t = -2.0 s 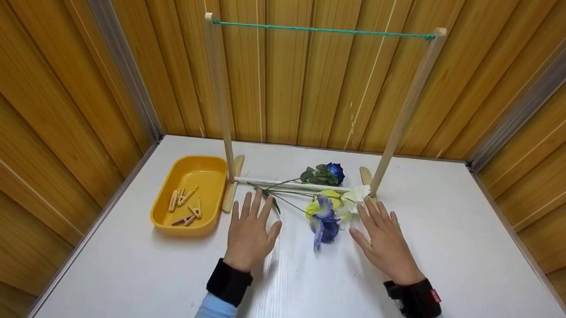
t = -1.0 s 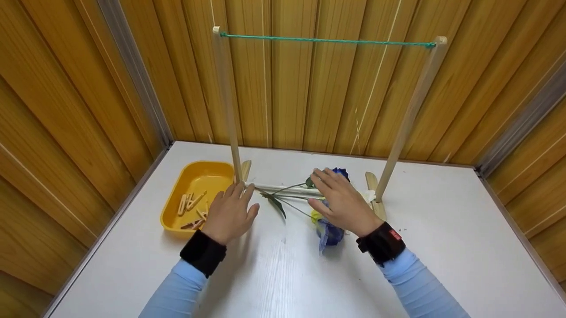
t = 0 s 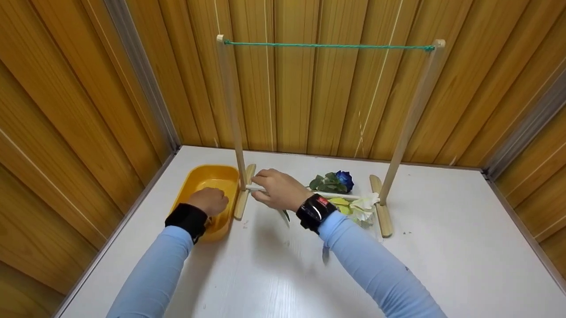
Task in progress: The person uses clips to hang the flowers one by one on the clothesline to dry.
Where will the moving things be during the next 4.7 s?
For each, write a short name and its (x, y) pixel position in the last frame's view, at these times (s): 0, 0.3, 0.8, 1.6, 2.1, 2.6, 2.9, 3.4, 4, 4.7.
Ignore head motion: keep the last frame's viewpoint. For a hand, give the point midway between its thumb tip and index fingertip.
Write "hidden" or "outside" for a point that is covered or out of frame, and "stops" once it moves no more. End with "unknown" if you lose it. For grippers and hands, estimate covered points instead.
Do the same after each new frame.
beige clip with hook: hidden hidden hidden hidden (251, 191) (272, 195) (291, 201) (306, 210) (323, 214) (326, 211)
left hand: (229, 202) (226, 214) (226, 215) (232, 202) (253, 192) (274, 198) (292, 203) (312, 214) (315, 206) (327, 216)
right hand: (256, 191) (245, 199) (239, 208) (246, 207) (259, 200) (278, 200) (292, 204) (310, 213) (325, 220) (326, 219)

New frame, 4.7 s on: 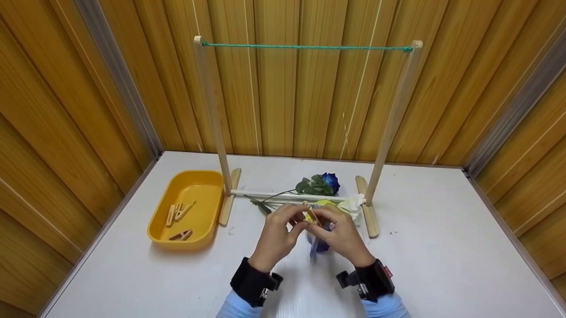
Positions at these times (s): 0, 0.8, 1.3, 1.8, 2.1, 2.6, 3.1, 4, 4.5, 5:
blue-purple iris flower: (319, 238) (319, 238) (319, 238) (314, 229) (312, 234) (317, 236) (330, 242) (351, 242) stops
beige clip with hook: (311, 215) (322, 208) (322, 209) (322, 209) (324, 207) (325, 206) (332, 204) (344, 212) (337, 216) (329, 220)
left hand: (313, 219) (292, 220) (295, 220) (294, 218) (292, 217) (294, 218) (300, 230) (316, 253) (319, 255) (329, 233)
right hand: (312, 222) (321, 217) (322, 218) (323, 216) (324, 216) (325, 216) (333, 213) (344, 218) (338, 222) (332, 226)

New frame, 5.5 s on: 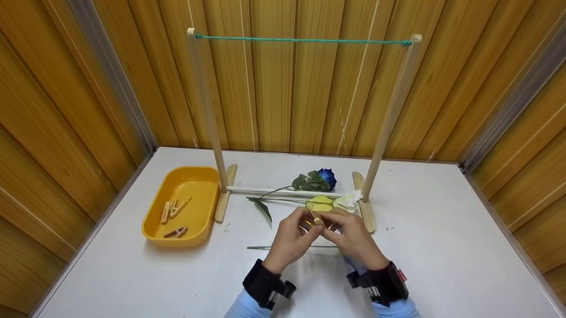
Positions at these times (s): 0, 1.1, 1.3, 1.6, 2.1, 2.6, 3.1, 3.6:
blue-purple iris flower: (353, 261) (353, 261) (353, 261) (353, 261) (353, 261) (342, 237) (349, 238) (333, 250)
beige clip with hook: (316, 216) (301, 218) (296, 215) (289, 214) (285, 212) (282, 211) (274, 206) (265, 187)
left hand: (325, 225) (310, 225) (306, 223) (298, 218) (294, 215) (290, 212) (282, 203) (270, 183)
right hand: (321, 225) (308, 233) (308, 234) (307, 238) (309, 246) (312, 244) (315, 222) (314, 205)

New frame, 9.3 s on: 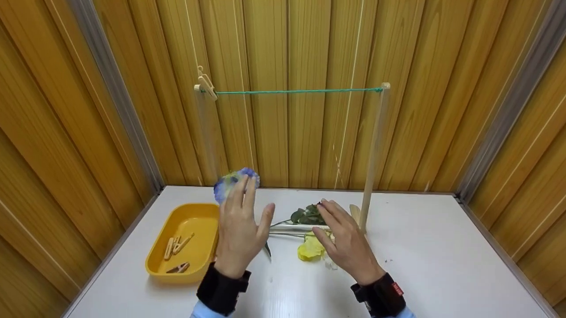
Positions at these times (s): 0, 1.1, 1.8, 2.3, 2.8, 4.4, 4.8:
left hand: (269, 194) (287, 243) (268, 241) (241, 240) (212, 252) (191, 261) (203, 245)
right hand: (321, 220) (315, 245) (288, 247) (267, 238) (255, 233) (231, 243) (245, 239)

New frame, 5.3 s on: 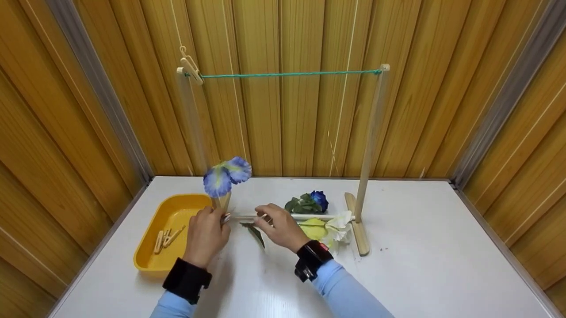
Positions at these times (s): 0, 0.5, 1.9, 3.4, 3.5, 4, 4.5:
pinkish-brown clip: (226, 217) (264, 224) (284, 235) (257, 218) (256, 217) (251, 216) (250, 216)
white flower: (339, 229) (339, 229) (339, 229) (339, 229) (339, 229) (339, 219) (343, 209)
left hand: (229, 222) (267, 229) (285, 240) (266, 218) (265, 217) (260, 216) (258, 216)
right hand: (259, 219) (278, 218) (297, 235) (309, 229) (310, 228) (311, 227) (315, 216)

